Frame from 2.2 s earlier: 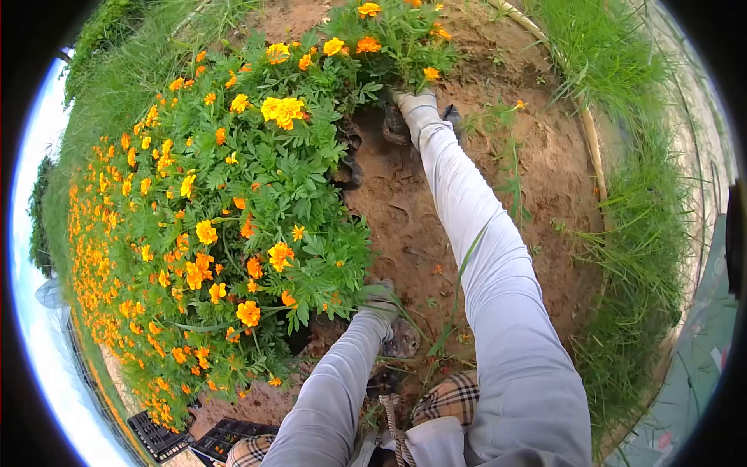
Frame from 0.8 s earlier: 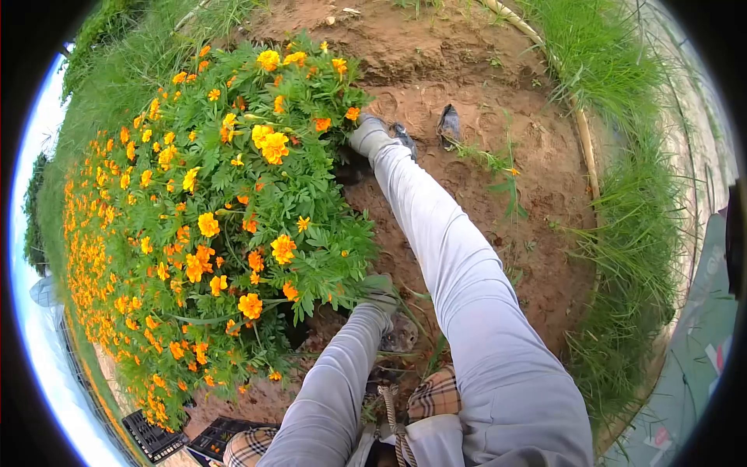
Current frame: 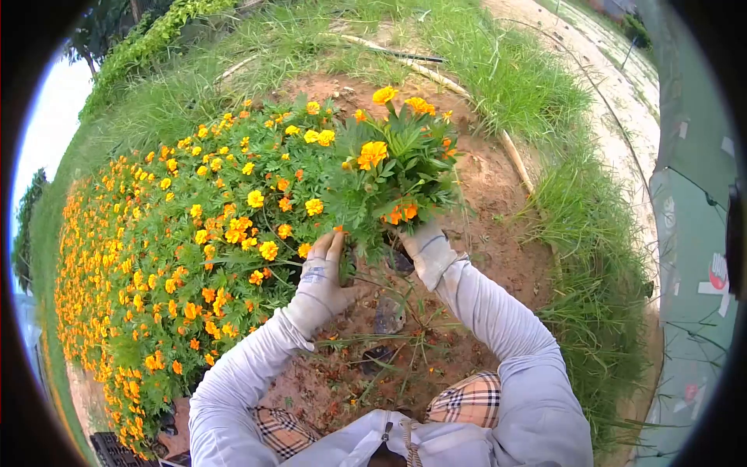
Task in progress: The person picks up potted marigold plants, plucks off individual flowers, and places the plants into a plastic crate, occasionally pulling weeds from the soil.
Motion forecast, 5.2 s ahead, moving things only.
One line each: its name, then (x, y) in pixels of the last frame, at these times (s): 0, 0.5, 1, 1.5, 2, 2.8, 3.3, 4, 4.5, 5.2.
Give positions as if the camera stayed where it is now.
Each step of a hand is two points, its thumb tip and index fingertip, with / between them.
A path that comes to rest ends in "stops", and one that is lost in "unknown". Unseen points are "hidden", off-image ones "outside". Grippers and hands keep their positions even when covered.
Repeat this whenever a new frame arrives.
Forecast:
bunch of potted marigolds: (397, 175) (203, 280) (180, 283) (153, 319) (145, 343) (101, 451) outside outside outside outside
left hand: (366, 275)/(346, 235) (268, 288)/(268, 275) (264, 292)/(261, 281) (206, 327)/(216, 307) (216, 356)/(221, 333) (132, 437)/(130, 428) outside outside (180, 444)/(178, 446) (354, 347)/(339, 338)
right hand: (385, 218)/(389, 201) (248, 314)/(256, 287) (184, 299)/(184, 272) (222, 370)/(211, 357) (179, 349)/(177, 332) (225, 338)/(221, 326) (220, 298)/(217, 293) (229, 301)/(227, 296) (368, 185)/(369, 187) (356, 273)/(356, 262)

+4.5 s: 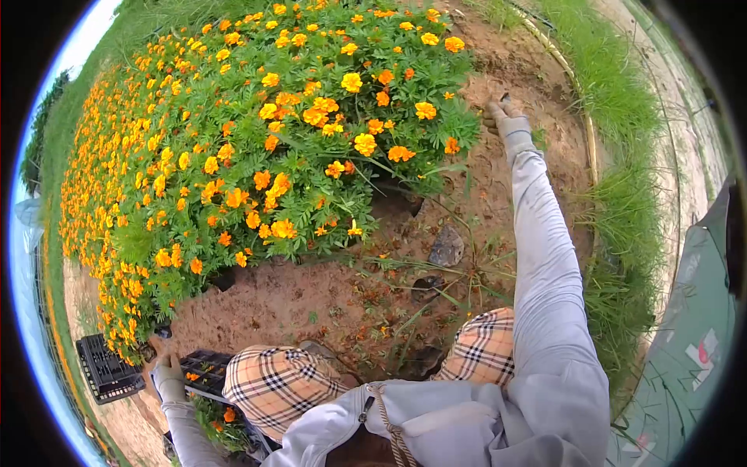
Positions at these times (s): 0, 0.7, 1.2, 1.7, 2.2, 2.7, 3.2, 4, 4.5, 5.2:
bunch of potted marigolds: hidden (425, 143) (451, 150) (460, 145) (403, 157) (384, 169) (404, 122) (498, 129) (422, 176) (376, 165)
left hand: (180, 358)/(177, 360) (406, 273)/(391, 258) (401, 275)/(387, 268) (401, 274)/(388, 266) (405, 272)/(387, 265) (406, 272)/(387, 266) (406, 270)/(388, 267) (416, 222)/(404, 209) (469, 247)/(470, 203) (440, 192)/(434, 171)
right hand: (481, 110)/(479, 112) (431, 194)/(431, 183) (439, 163)/(435, 153) (449, 149)/(453, 140) (416, 181)/(412, 168) (414, 184)/(408, 175) (407, 140)/(407, 131) (475, 141)/(461, 126) (425, 208)/(400, 179) (426, 187)/(423, 165)

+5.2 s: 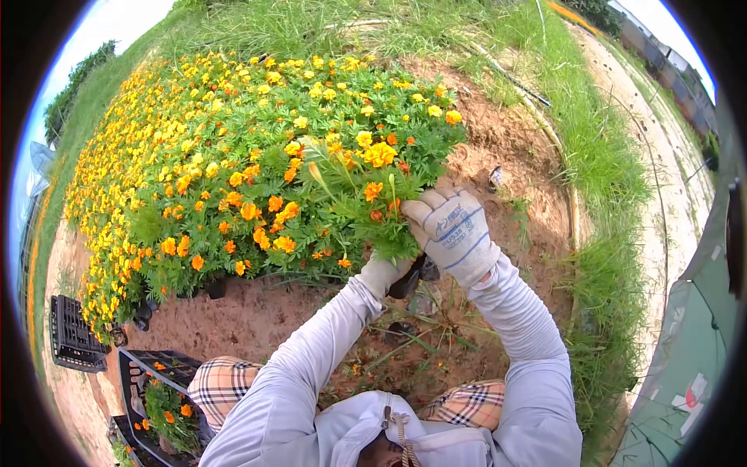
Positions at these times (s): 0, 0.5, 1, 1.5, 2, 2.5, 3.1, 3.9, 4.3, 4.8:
bunch of potted marigolds: (376, 204) (400, 214) (392, 203) (414, 210) (387, 183) (57, 325) (164, 419) (186, 412) stops
bunch of potted marigolds: hidden hidden hidden hidden hidden hidden hidden (372, 191) (371, 181) (427, 208)
left hand: (425, 236)/(423, 221) (425, 247)/(430, 226) (406, 242)/(406, 233) (410, 245)/(409, 236) (393, 221)/(396, 212) (102, 325)/(98, 315) (195, 447)/(178, 444) (172, 414)/(165, 402) (310, 349)/(308, 312) (320, 351)/(325, 320)
right hand: (412, 221)/(412, 203) (446, 203)/(439, 179) (432, 228)/(431, 212) (438, 205)/(444, 184) (476, 152)/(469, 147) (357, 247)/(356, 246) (329, 268)/(329, 265) (385, 222)/(390, 206) (370, 205)/(379, 195) (399, 195)/(398, 196)

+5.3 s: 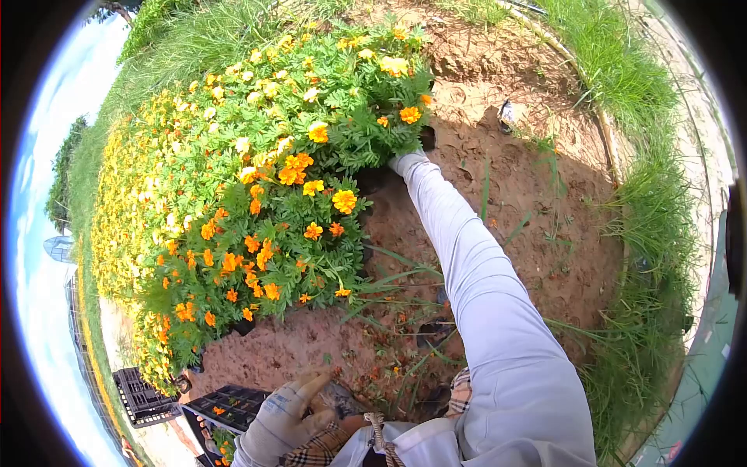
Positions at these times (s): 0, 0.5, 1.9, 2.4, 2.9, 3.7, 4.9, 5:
bunch of potted marigolds: (385, 131) (510, 114) (492, 133) (408, 207) (378, 238) (370, 280) (361, 231) (371, 229)
left hand: (333, 415)/(328, 383) (408, 288)/(400, 276) (416, 266)/(402, 246) (452, 270)/(450, 246) (390, 260)/(416, 246) (392, 266)/(419, 252) (403, 258)/(400, 242) (402, 260)/(400, 245)
right hand: (377, 147)/(388, 129) (472, 122)/(480, 123) (476, 173)/(478, 167) (412, 268)/(413, 251) (480, 245)/(478, 220) (455, 325)/(433, 317) (420, 310)/(410, 291) (421, 310)/(413, 293)

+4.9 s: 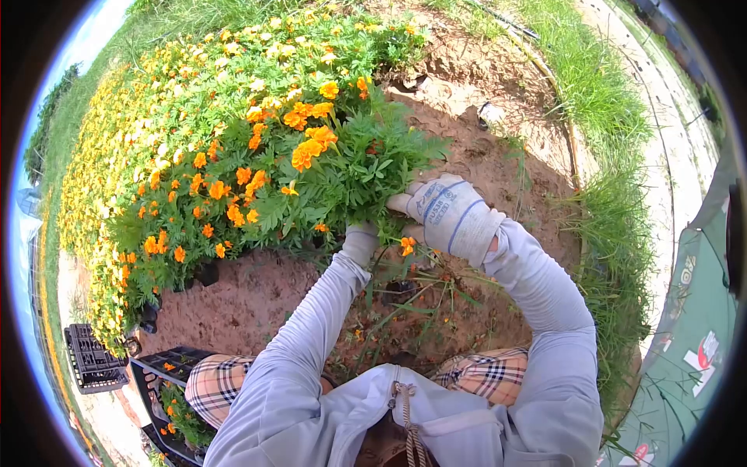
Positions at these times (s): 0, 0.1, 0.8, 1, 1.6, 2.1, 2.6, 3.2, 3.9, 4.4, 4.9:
bunch of potted marigolds: (356, 169) (365, 170) (403, 179) (409, 178) (399, 175) (373, 220) (392, 234) (82, 243) (138, 400) (170, 410) (170, 410)
left hand: (380, 216)/(379, 202) (380, 218)/(378, 204) (394, 224)/(379, 208) (398, 230)/(382, 212) (387, 223)/(373, 201) (377, 224)/(379, 208) (374, 228)/(387, 219) (130, 195)/(150, 188) (124, 404)/(122, 397) (156, 399)/(148, 390) (184, 399)/(175, 390)
right hand: (412, 225)/(404, 210) (413, 227)/(405, 214) (411, 185)/(406, 161) (409, 193)/(406, 168) (429, 198)/(426, 182) (486, 112)/(486, 88) (412, 229)/(403, 211) (438, 112)/(425, 82) (306, 114)/(292, 105) (320, 124)/(307, 114) (312, 149)/(306, 142)

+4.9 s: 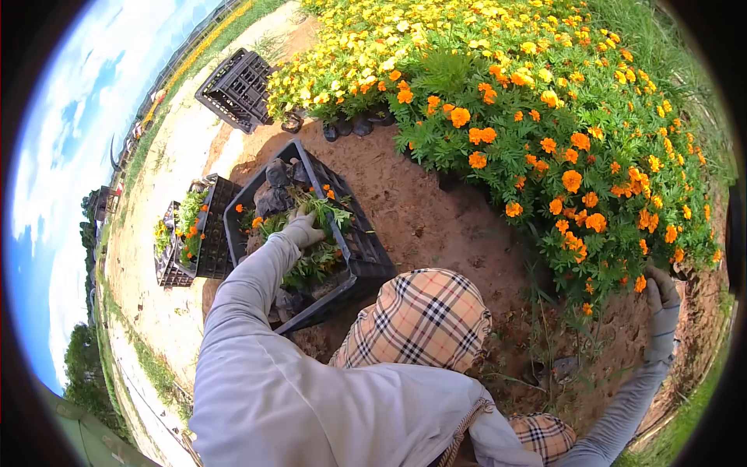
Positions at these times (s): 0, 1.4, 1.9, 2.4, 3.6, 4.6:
bunch of potted marigolds: hidden (612, 311) (612, 240) (580, 256) (639, 265) (682, 294)
left hand: (316, 226)/(315, 209) (405, 256)/(405, 247) (405, 252)/(404, 245) (406, 253)/(405, 246) (441, 243)/(443, 238) (631, 310)/(637, 305)
right hand: (651, 285)/(651, 271) (605, 282)/(595, 280) (607, 252)/(613, 253) (572, 280)/(595, 261) (633, 276)/(632, 269) (675, 335)/(674, 329)

